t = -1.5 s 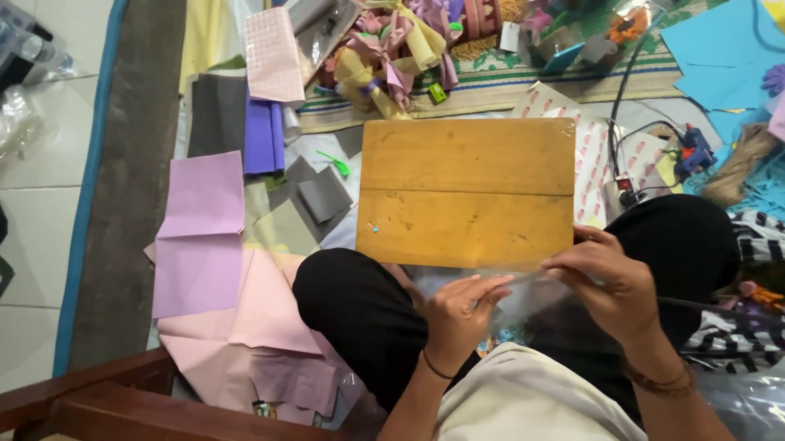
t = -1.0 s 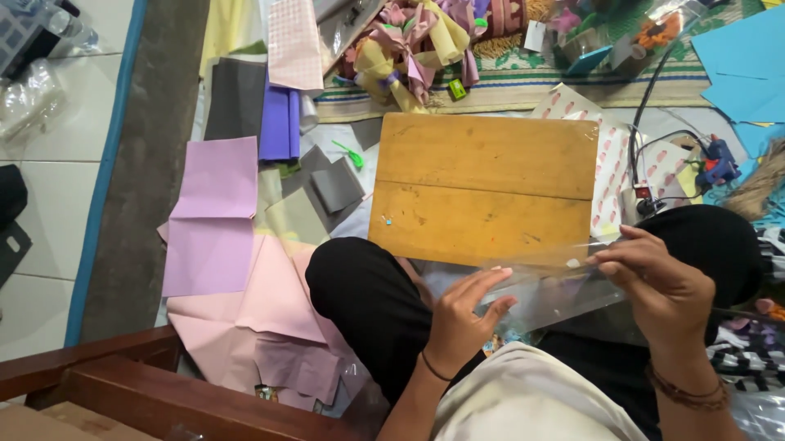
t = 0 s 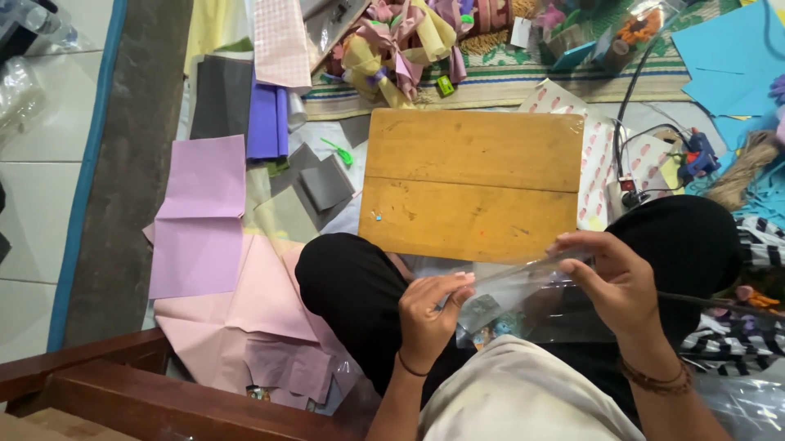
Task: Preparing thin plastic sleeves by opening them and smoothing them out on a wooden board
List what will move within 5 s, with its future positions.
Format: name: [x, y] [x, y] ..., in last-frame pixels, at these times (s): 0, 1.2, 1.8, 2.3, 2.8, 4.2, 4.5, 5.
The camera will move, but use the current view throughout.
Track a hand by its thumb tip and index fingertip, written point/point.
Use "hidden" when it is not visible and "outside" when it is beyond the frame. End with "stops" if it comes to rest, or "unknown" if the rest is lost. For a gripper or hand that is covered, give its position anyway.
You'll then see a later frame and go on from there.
clear plastic sleeve: [521, 289] [517, 292] [513, 295] [511, 287] [522, 280] [506, 286] stops
left hand: [476, 291]/[469, 282] [482, 295]/[479, 288] [489, 293]/[487, 288] [500, 304]/[487, 268] [516, 307]/[510, 259] [482, 293]/[490, 277] [478, 291]/[486, 284] [475, 290]/[484, 280]
right hand: [563, 269]/[564, 239] [562, 264]/[560, 255] [547, 275]/[547, 264] [542, 268]/[541, 255] [542, 246]/[545, 239] [518, 290]/[515, 276] [521, 295]/[524, 267] [546, 286]/[543, 277]

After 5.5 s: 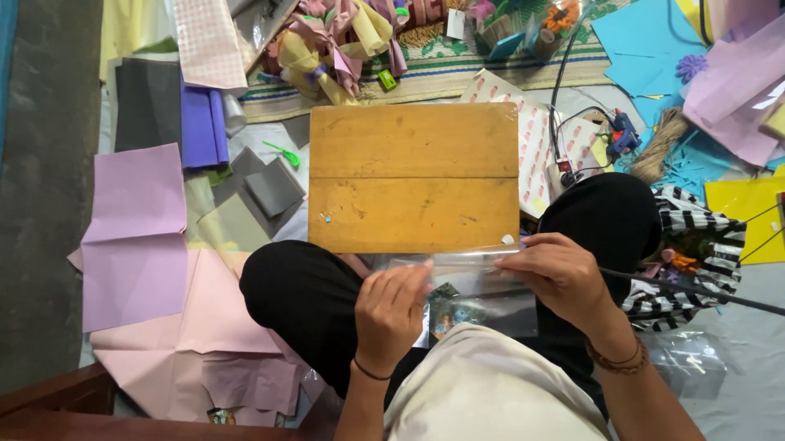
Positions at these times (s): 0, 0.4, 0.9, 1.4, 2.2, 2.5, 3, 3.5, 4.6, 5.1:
clear plastic sleeve: [461, 272] [463, 281] [465, 279] [462, 279] [449, 245] [441, 229] [466, 256] [464, 246] [446, 286] [448, 293]
left hand: [430, 281]/[428, 262] [443, 284]/[451, 282] [460, 298]/[446, 264] [442, 294]/[430, 278] [394, 270]/[390, 254] [373, 268]/[385, 257] [369, 276]/[388, 268] [414, 285]/[383, 248] [454, 310]/[459, 312] [454, 307]/[451, 305]
right hand: [508, 274]/[501, 264] [493, 294]/[483, 283] [488, 289]/[484, 279] [497, 281]/[489, 272] [507, 273]/[524, 210] [545, 250]/[579, 189] [582, 248]/[550, 183] [546, 237]/[529, 224] [459, 315]/[451, 300] [454, 314]/[458, 306]

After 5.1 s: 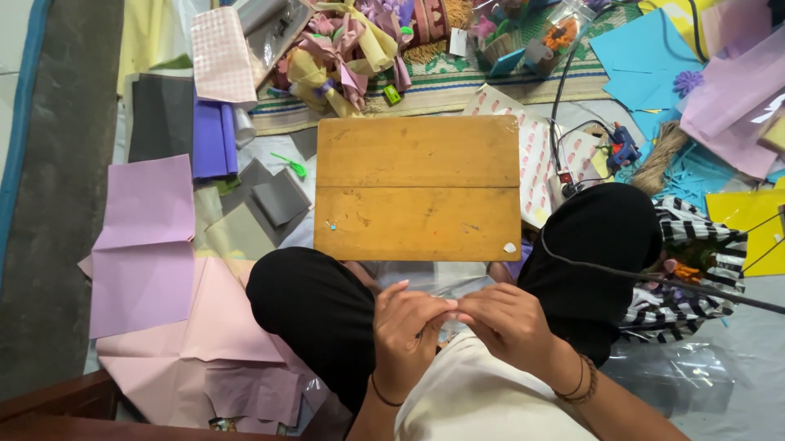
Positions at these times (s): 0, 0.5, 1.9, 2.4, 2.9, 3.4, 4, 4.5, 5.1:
clear plastic sleeve: [449, 296] [450, 287] [448, 301] [438, 310] [433, 314] [423, 272] [432, 257] [444, 286] [447, 292]
left hand: [455, 310]/[452, 307] [452, 310]/[451, 304] [449, 314]/[445, 307] [415, 306]/[409, 301] [397, 305]/[393, 296] [388, 305]/[388, 278] [441, 333]/[450, 283] [435, 318]/[434, 287] [456, 327]/[447, 310]
right hand: [455, 317]/[459, 309] [464, 310]/[459, 298] [471, 314]/[456, 282] [497, 298]/[475, 279] [501, 296]/[485, 279] [493, 292]/[475, 265] [470, 301]/[464, 252] [474, 301]/[466, 287] [469, 311]/[464, 304]

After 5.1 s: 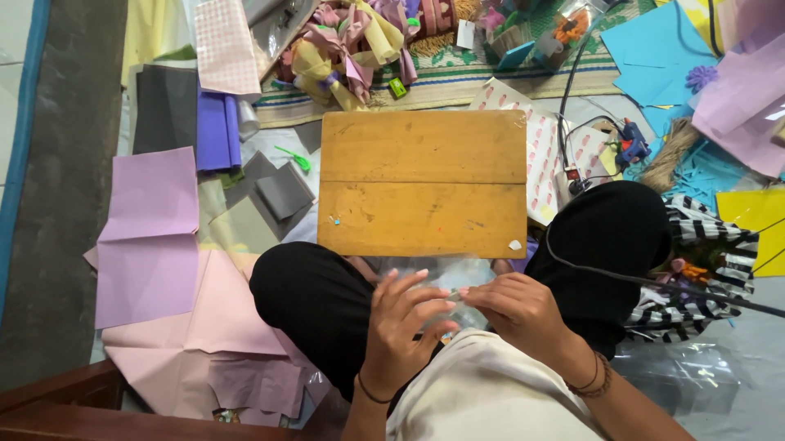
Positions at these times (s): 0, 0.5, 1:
left hand: [460, 324]/[451, 306] [445, 315]/[442, 314] [440, 310]/[435, 309]
right hand: [473, 307]/[468, 301] [460, 315]/[455, 305] [462, 314]/[451, 290]

